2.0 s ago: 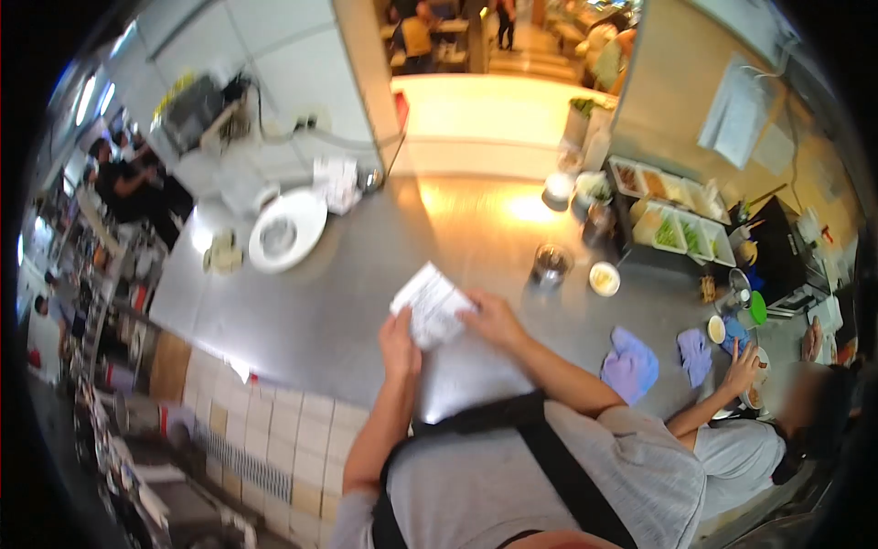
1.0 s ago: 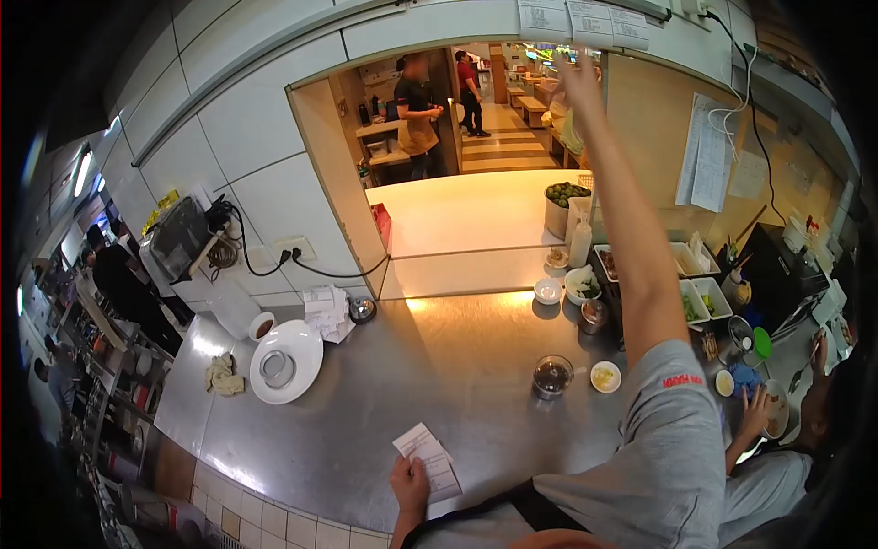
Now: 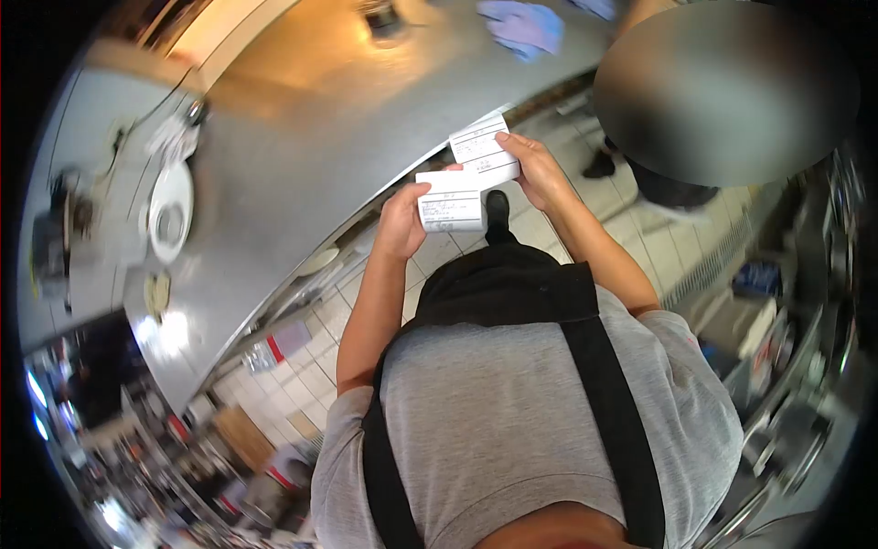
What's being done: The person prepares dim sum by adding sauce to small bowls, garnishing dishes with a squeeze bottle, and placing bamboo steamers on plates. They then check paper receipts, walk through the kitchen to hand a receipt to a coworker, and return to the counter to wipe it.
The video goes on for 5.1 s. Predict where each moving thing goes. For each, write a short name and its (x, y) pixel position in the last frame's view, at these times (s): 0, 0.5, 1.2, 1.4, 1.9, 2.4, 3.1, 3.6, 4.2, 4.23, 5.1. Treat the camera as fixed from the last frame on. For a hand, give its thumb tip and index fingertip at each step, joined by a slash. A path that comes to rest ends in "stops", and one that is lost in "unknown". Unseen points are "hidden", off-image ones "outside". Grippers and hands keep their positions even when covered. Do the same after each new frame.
white paper receipt: (484, 151) (657, 256) (756, 286) (778, 271) (807, 254) (818, 196) (814, 136) hidden hidden hidden hidden
white paper receipt: (449, 202) (607, 247) (758, 259) (781, 243) (810, 234) (816, 179) (804, 118) (744, 64) (758, 76) (759, 77) (775, 93)
left hand: (425, 183)/(453, 171) (607, 229)/(617, 223) (764, 264)/(760, 266) (785, 247)/(780, 252) (812, 243)/(808, 241) (819, 188)/(816, 184) (806, 116)/(803, 116) (747, 66)/(742, 65) (737, 24)/(734, 24) (738, 23)/(734, 24) (775, 91)/(774, 93)
right hand: (499, 134)/(484, 140) (678, 254)/(661, 248) (771, 292)/(766, 281) (789, 281)/(785, 271) (814, 262)/(811, 253) (820, 201)/(817, 197) (815, 139)/(813, 137) unknown

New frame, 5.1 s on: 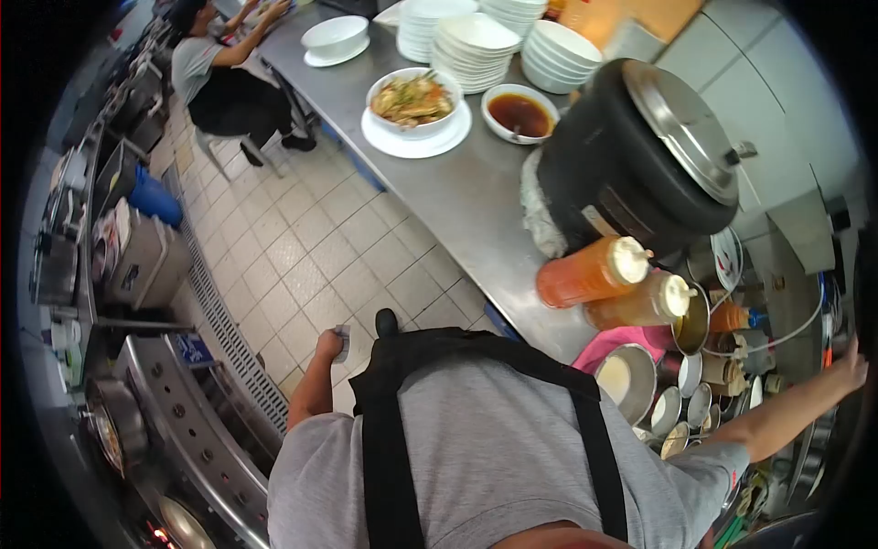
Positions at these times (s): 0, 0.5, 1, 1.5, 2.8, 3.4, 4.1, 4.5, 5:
white paper receipt: (340, 343) (266, 326) (167, 224) (131, 202) (126, 115) (151, 72) (166, 40) (189, 20) (191, 18)
left hand: (339, 337)/(338, 337) (260, 321)/(265, 322) (155, 224)/(162, 219) (123, 204)/(128, 201) (122, 122)/(125, 121) (146, 74)/(148, 72) (162, 43)/(164, 42) (184, 24)/(185, 22) (187, 20)/(188, 19)

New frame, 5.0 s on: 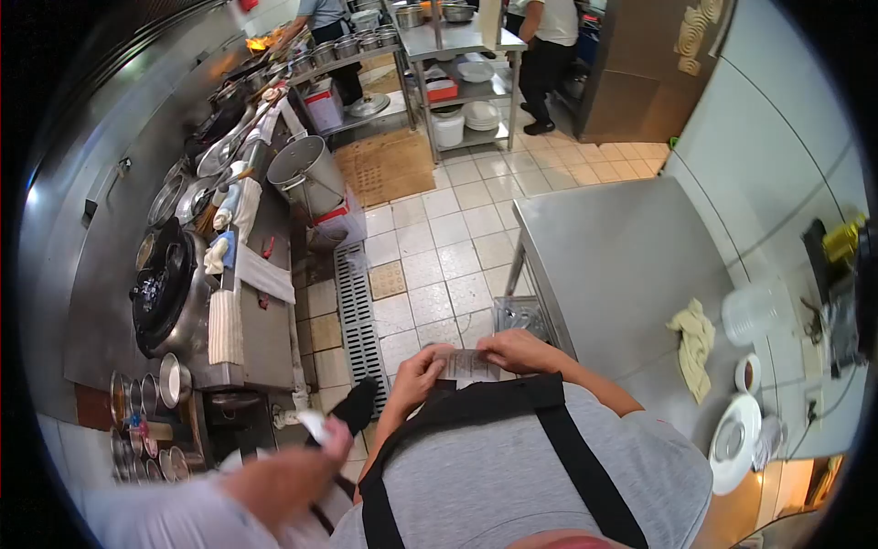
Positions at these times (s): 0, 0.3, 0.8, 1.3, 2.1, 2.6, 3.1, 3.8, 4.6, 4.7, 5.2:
white paper receipt: (468, 365) (423, 243) (517, 165) (480, 70) (521, 4) outside outside outside hidden hidden hidden
left hand: (442, 359)/(449, 348) (383, 275)/(378, 263) (427, 162)/(431, 156) (458, 93)/(461, 89) (440, 3)/(437, 4) (437, 6)/(430, 5) (439, 4)/(430, 5) (437, 7)/(430, 7) (425, 87)/(411, 90) (419, 96)/(404, 100) (417, 147)/(409, 163)
right hand: (490, 360)/(484, 353) (444, 236)/(440, 234) (531, 160)/(531, 162) (496, 68)/(493, 67) (519, 1)/(515, 2) outside outside outside (457, 100)/(454, 103) (438, 107)/(435, 111) (357, 156)/(357, 160)

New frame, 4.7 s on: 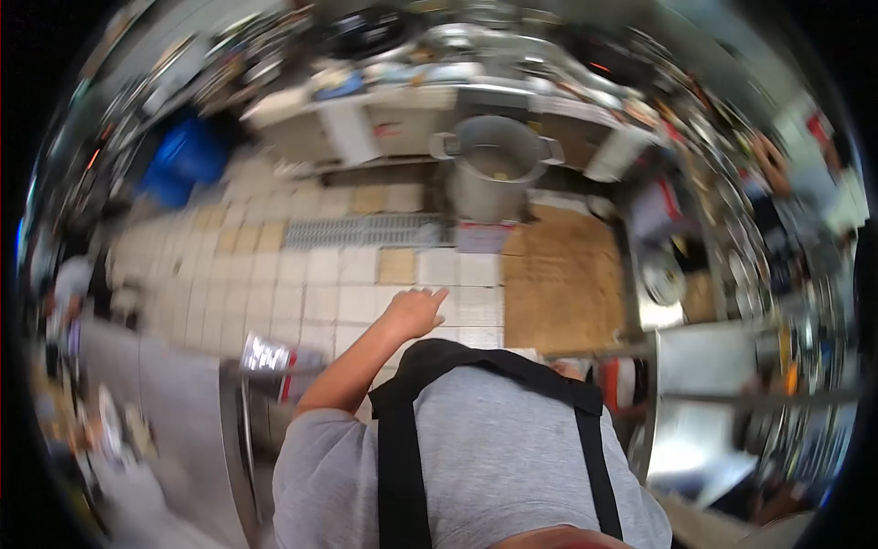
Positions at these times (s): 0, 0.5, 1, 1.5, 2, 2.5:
left hand: (445, 324)/(447, 295) (301, 291)/(290, 277) (222, 264)/(214, 266) (157, 245)/(153, 247) (123, 258)/(120, 264) (92, 300)/(91, 303)
right hand: (552, 371)/(553, 366) (460, 229)/(460, 230) (267, 170)/(266, 172) (223, 191)/(225, 194) (168, 205)/(170, 206) (108, 278)/(110, 282)

